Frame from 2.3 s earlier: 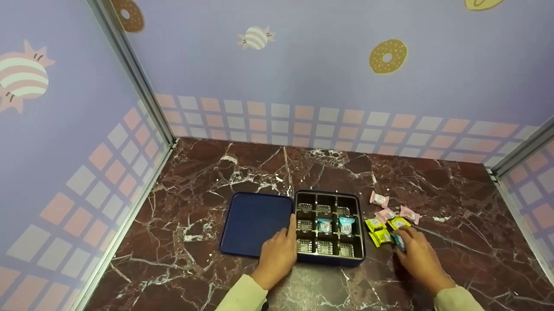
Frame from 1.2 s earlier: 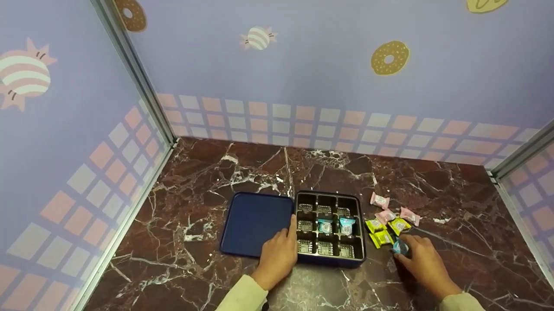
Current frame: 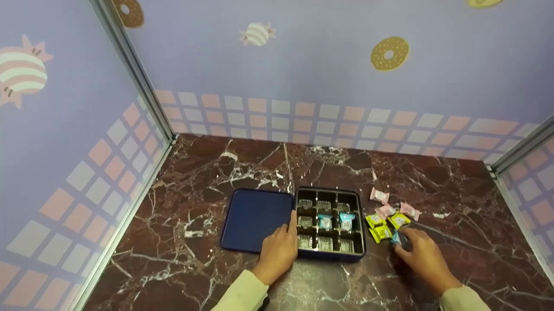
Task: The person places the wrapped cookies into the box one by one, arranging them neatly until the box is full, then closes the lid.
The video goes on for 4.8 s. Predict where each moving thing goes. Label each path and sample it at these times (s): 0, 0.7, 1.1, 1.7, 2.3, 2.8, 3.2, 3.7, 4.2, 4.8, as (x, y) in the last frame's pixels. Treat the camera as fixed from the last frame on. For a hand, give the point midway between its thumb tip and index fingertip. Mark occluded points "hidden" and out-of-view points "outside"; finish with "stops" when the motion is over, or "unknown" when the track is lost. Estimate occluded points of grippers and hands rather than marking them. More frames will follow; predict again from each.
blue wrapped cookie: (396, 238) (388, 230) (383, 226) (378, 222) (369, 219) (362, 219) (357, 218) (352, 217) (345, 215) (335, 216)
right hand: (393, 235) (387, 224) (379, 222) (375, 217) (367, 214) (360, 215) (354, 213) (350, 213) (344, 212) (332, 212)

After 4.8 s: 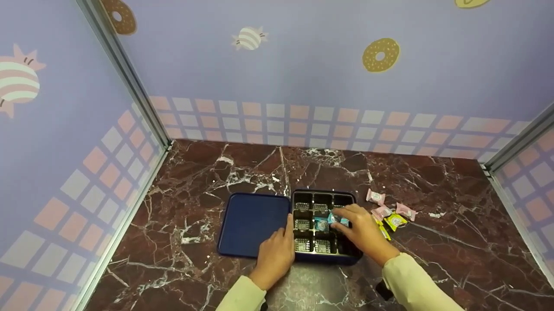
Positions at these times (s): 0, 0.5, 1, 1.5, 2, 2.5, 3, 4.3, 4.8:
blue wrapped cookie: (332, 219) (324, 218) (318, 218) (312, 219) (308, 220) (304, 219) (303, 220) stops
right hand: (328, 215) (321, 216) (316, 214) (310, 214) (307, 217) (302, 216) (299, 214) (317, 208) (326, 206)

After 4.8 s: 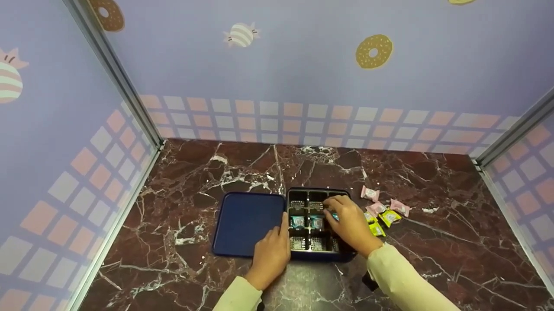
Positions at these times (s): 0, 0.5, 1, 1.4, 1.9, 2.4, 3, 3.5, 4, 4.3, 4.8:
right hand: (321, 203) (326, 203) (337, 200) (344, 201) (354, 202) (364, 202) (371, 200) stops

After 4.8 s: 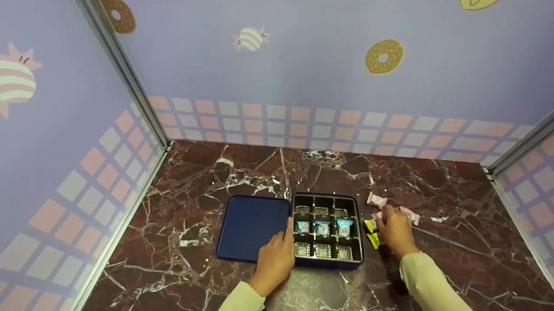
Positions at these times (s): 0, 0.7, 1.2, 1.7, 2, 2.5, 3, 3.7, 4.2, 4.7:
pink wrapped cookie: (378, 215) (378, 212) (376, 210) (371, 207) (367, 207) (361, 204) (353, 207) (349, 206) (345, 204) (343, 208)
right hand: (377, 210) (377, 207) (374, 203) (370, 200) (365, 199) (359, 198) (349, 200) stops

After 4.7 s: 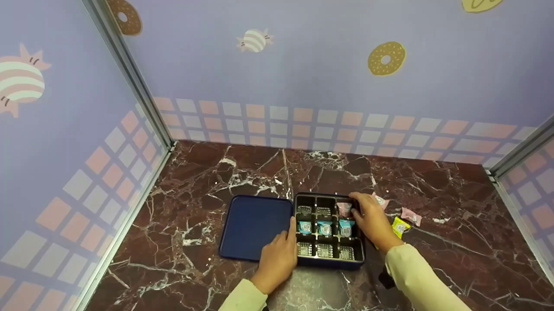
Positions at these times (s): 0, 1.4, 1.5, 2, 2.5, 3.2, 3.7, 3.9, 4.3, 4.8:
pink wrapped cookie: (381, 201) (373, 199) (373, 199) (374, 199) (372, 205) (369, 211) (369, 209) stops
right hand: (347, 199) (366, 198) (368, 199) (368, 204) (369, 204) stops

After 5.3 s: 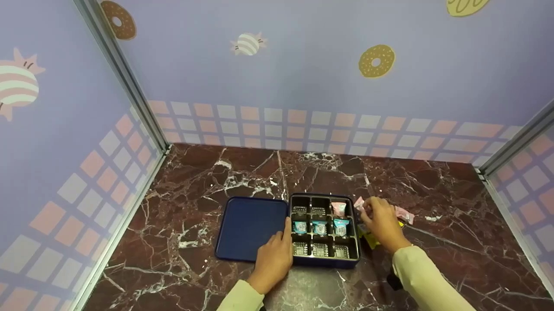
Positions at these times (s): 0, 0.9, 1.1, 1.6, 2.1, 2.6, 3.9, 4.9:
pink wrapped cookie: (360, 204) (352, 201) (349, 201) (343, 201) (335, 201) (328, 202) (317, 206) (319, 210)
right hand: (361, 206) (352, 203) (349, 203) (343, 201) (336, 202) (327, 202) (317, 206) (329, 200)

